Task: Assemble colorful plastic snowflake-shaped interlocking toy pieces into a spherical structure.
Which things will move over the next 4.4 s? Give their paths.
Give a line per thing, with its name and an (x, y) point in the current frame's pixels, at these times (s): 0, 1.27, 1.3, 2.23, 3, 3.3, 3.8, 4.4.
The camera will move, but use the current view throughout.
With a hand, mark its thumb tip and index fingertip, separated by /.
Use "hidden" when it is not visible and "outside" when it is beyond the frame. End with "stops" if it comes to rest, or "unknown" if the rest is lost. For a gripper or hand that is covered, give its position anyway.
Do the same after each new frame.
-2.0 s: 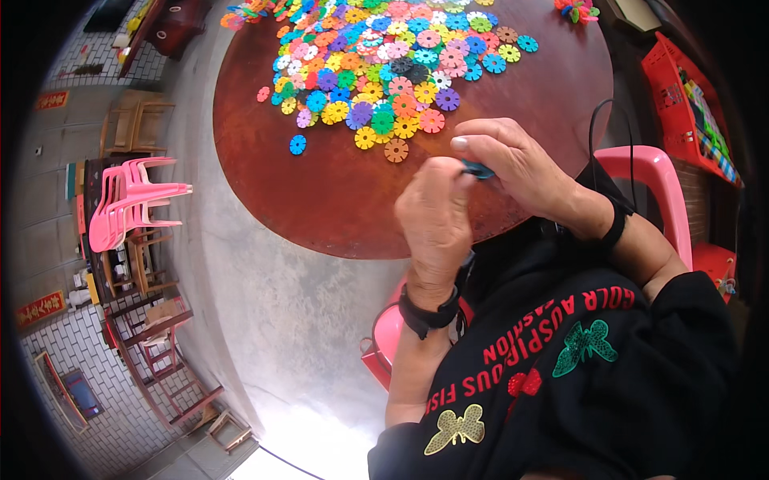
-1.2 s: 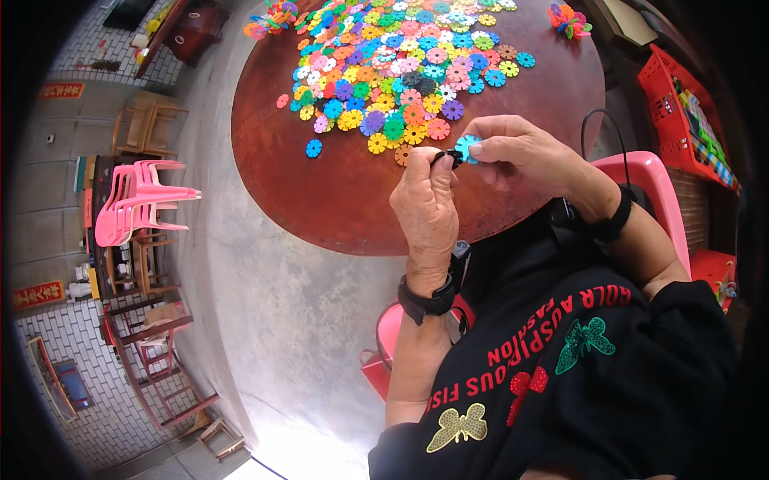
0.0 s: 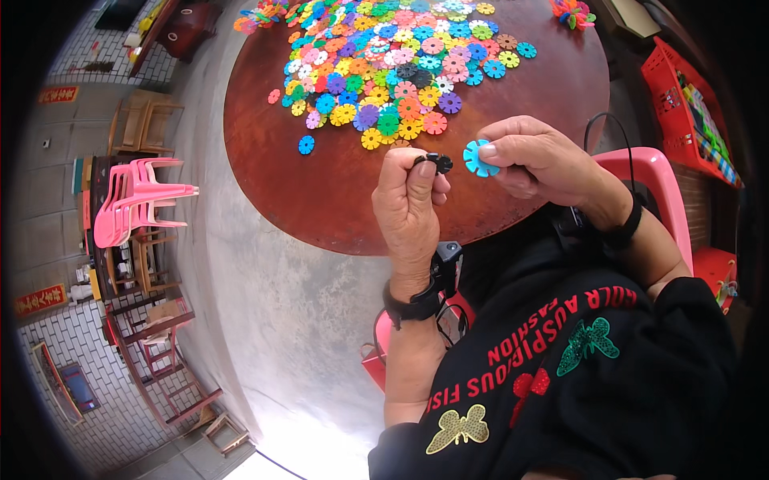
light blue snowflake disc: (481, 158) (467, 161) (467, 161) (476, 158) (405, 149) (417, 151) (451, 155) (450, 151)
black snowflake disc: (436, 162) (440, 163) (440, 164) (457, 161) (384, 160) (392, 162) (423, 161) (426, 167)
purple snowflake disc: (449, 103) (449, 103) (449, 103) (449, 103) (454, 97) (468, 126) (475, 136) (477, 134)
left hand: (427, 154)/(432, 162) (438, 155)/(436, 163) (439, 155)/(438, 163) (454, 151)/(452, 146) (391, 145)/(388, 135) (404, 145)/(405, 133) (433, 151)/(442, 131) (447, 155)/(434, 133)
right hand: (483, 146)/(502, 169) (469, 151)/(490, 169) (469, 151)/(490, 170) (475, 149)/(490, 168) (465, 100)/(443, 76) (473, 130)/(463, 126) (478, 136)/(478, 135) (478, 136)/(480, 137)

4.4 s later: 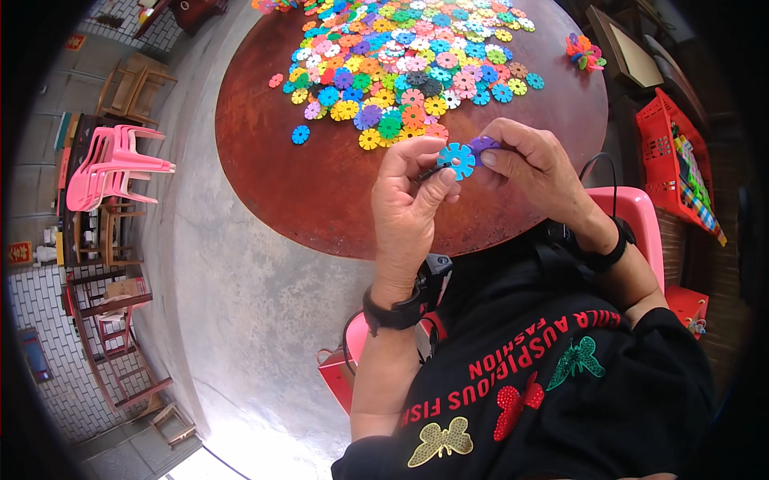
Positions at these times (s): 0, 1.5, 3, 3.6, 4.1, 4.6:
light blue snowflake disc: (455, 161) (440, 175) (433, 163) (460, 175) (463, 186) (454, 183)
black snowflake disc: (429, 173) (429, 157) (426, 138) (462, 150) (470, 162) (459, 161)
purple snowflake disc: (483, 149) (468, 160) (504, 126) stops
coral red snowflake disc: (436, 132) (436, 132) (491, 170) (483, 162) (482, 171) (471, 170)
left hand: (453, 164)/(443, 141) (442, 163)/(436, 133) (424, 153)/(415, 143) (451, 160)/(449, 154) (457, 168)/(457, 160) (446, 164)/(447, 162)
right hand: (484, 151)/(485, 153) (471, 164)/(471, 154) (494, 171)/(498, 161) (487, 162)/(496, 154) (486, 179)/(498, 167) (473, 174)/(490, 168)

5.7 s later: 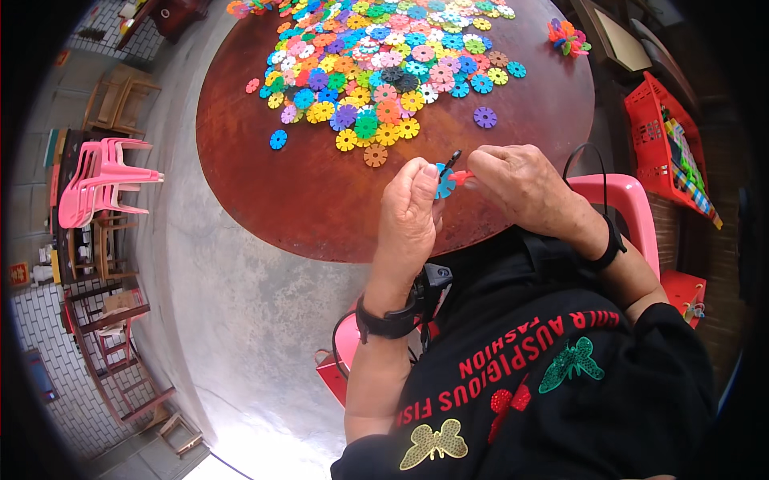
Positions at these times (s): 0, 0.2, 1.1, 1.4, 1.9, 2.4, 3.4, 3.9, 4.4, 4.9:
light blue snowflake disc: (441, 181) (436, 180) (380, 177) (364, 177) (394, 193) (411, 207) (417, 203) (366, 179) (362, 181) (393, 190)
coral red snowflake disc: (460, 176) (448, 175) (388, 148) (362, 155) (386, 170) (406, 180) (410, 180) (352, 169) (365, 173) (380, 177)
yellow snowflake disc: (412, 101) (412, 101) (412, 101) (413, 102) (436, 171) (423, 187) (424, 186) (362, 157) (356, 157) (391, 167)
orange snowflake disc: (388, 112) (388, 112) (388, 112) (388, 112) (388, 112) (388, 112) (388, 112) (388, 112) (405, 139) (409, 183)
left hand: (433, 159)/(441, 188) (421, 154)/(437, 180) (365, 148)/(370, 132) (337, 148)/(347, 137) (352, 143)/(385, 145) (381, 144)/(411, 163) (393, 148)/(417, 163) (327, 154)/(344, 160) (323, 151)/(338, 154) (357, 147)/(375, 154)
right hand: (467, 180)/(484, 172) (456, 181)/(476, 173) (421, 100)/(411, 87) (419, 94)/(409, 83) (442, 175)/(445, 156) (431, 190)/(443, 174) (436, 189)/(433, 174) (393, 114)/(377, 97) (420, 130)/(417, 120) (425, 173)/(424, 159)

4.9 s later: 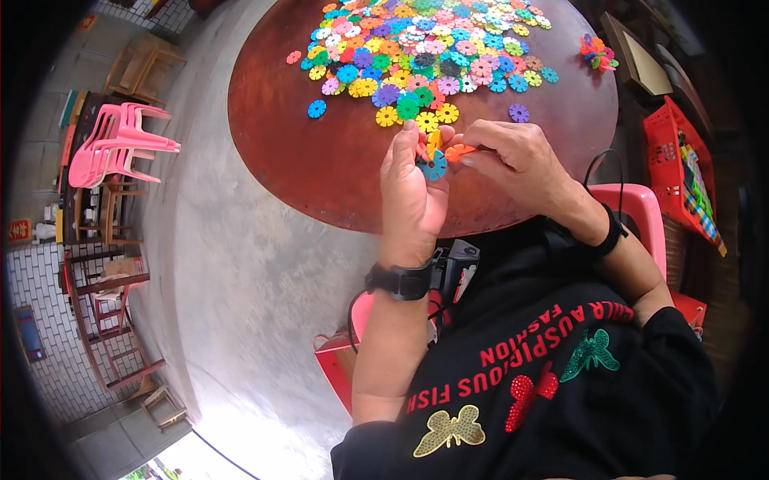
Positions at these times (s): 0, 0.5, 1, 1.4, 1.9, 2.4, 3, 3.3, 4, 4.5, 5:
light blue snowflake disc: (433, 166) (403, 139) (392, 150) (419, 162) (447, 181) (443, 187) (456, 176) (438, 148) (432, 140) (442, 153) (451, 163)
black snowflake disc: hidden (386, 148) (373, 156) hidden hidden hidden (439, 168) (419, 160) (424, 161) (428, 162) hidden
coral red snowflake disc: (422, 151) (388, 136) (369, 146) (407, 153) (435, 165) (433, 168) (445, 155) (422, 145) (412, 148) hidden hidden
yellow snowflake disc: (433, 144) (389, 127) (380, 131) (414, 137) (450, 159) (449, 163) (461, 154) (425, 133) (417, 133) hidden hidden
orange snowflake disc: (458, 152) (513, 136) (510, 121) stops
lilac snowflake disc: (448, 85) (448, 85) (443, 84) (457, 143) (469, 169) (461, 175) (478, 159) (438, 126) (414, 124) (441, 129) (455, 141)
green snowflake disc: hidden hidden hidden (453, 87) (453, 87) (453, 87) (453, 87) (453, 87) (460, 88) (477, 138) (474, 150)
left hand: (403, 120)/(419, 129) (367, 126)/(374, 123) (339, 125)/(368, 117) (385, 116)/(404, 120) (426, 123)/(440, 146) (425, 130)/(437, 153) (430, 121)/(457, 130) (405, 123)/(421, 113) (396, 121)/(411, 120) (421, 121)/(428, 119) (439, 128)/(442, 129)
right hand: (467, 151)/(467, 138) (516, 127)/(517, 122) (450, 80)/(444, 67) (470, 141)/(477, 128) (480, 170)/(486, 158) (466, 179)/(479, 169) (482, 165)/(485, 150) (486, 105)/(477, 94) (469, 88)/(470, 86) (487, 137)/(493, 125) (484, 151)/(487, 136)

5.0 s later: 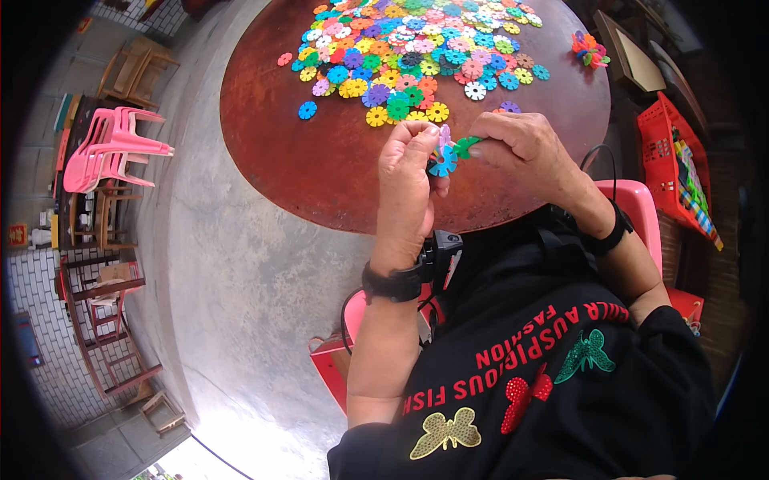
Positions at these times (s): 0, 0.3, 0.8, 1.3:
light blue snowflake disc: (442, 161) (443, 166) (451, 173) (451, 176)
lilac snowflake disc: (445, 137) (446, 142) (454, 148) (456, 152)
green snowflake disc: (465, 146) (465, 154) (465, 161) (464, 166)
left hand: (429, 125)/(433, 127) (432, 130)/(436, 131) (440, 136)/(444, 144) (440, 137)/(445, 147)
right hand: (475, 148)/(478, 132) (474, 156)/(473, 139) (472, 163)/(482, 152) (474, 169)/(475, 154)

